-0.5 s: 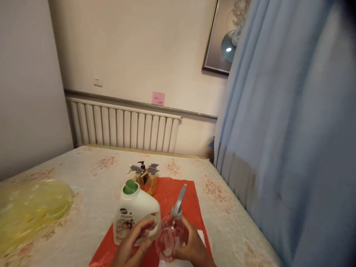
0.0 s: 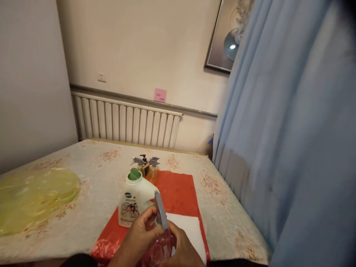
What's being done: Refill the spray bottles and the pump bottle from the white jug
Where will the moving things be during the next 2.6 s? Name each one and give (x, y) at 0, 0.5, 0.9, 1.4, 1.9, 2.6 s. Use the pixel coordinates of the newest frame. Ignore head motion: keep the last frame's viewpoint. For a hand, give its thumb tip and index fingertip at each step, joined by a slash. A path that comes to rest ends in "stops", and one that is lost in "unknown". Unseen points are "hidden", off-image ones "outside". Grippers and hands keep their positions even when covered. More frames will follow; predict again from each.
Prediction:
gray spray head with green trigger: (161, 211) (161, 210) (164, 209) (163, 213) (157, 199) (139, 185)
left hand: (167, 229)/(164, 219) (164, 225)/(163, 213) (165, 222)/(168, 216) (163, 225)/(167, 223) (159, 213)/(159, 209) (144, 196)/(148, 186)

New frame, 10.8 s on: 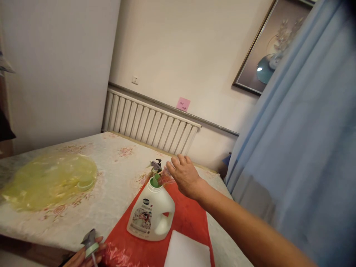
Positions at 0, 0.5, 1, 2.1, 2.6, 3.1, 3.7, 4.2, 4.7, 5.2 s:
clear pink bottle: (168, 174) (176, 186) (186, 222) (186, 249) (186, 254) (184, 259) stops
gray spray head with green trigger: hidden (100, 229) (151, 194) (180, 208) (182, 211) (184, 214) (184, 214) (185, 213) stops
right hand: (177, 178)/(168, 165) (178, 199)/(177, 178) (185, 240)/(188, 206) outside/(186, 223) outside/(186, 226) outside/(184, 231) outside/(185, 231) outside/(185, 231) outside/(185, 233) outside/(185, 233)

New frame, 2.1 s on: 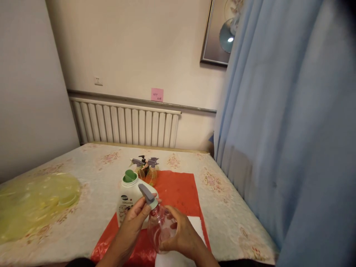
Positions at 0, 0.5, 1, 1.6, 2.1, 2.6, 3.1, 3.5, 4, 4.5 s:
clear pink bottle: (162, 228) (163, 232) (161, 237) stops
gray spray head with green trigger: (149, 196) (149, 198) (150, 200) (152, 200) (154, 199) (155, 198) (157, 196) (158, 195) (157, 200) (153, 201)
left hand: (152, 202)/(155, 191) (153, 205)/(158, 196) (154, 208)/(158, 201) (154, 208)/(160, 199) unknown
right hand: (160, 252)/(163, 207) (160, 253)/(162, 209) (159, 257)/(162, 214) (159, 259)/(162, 214) (160, 256)/(163, 214) (160, 256)/(163, 216) (158, 259)/(163, 215) (158, 258)/(163, 214) (158, 257)/(161, 219) (158, 258)/(164, 213)

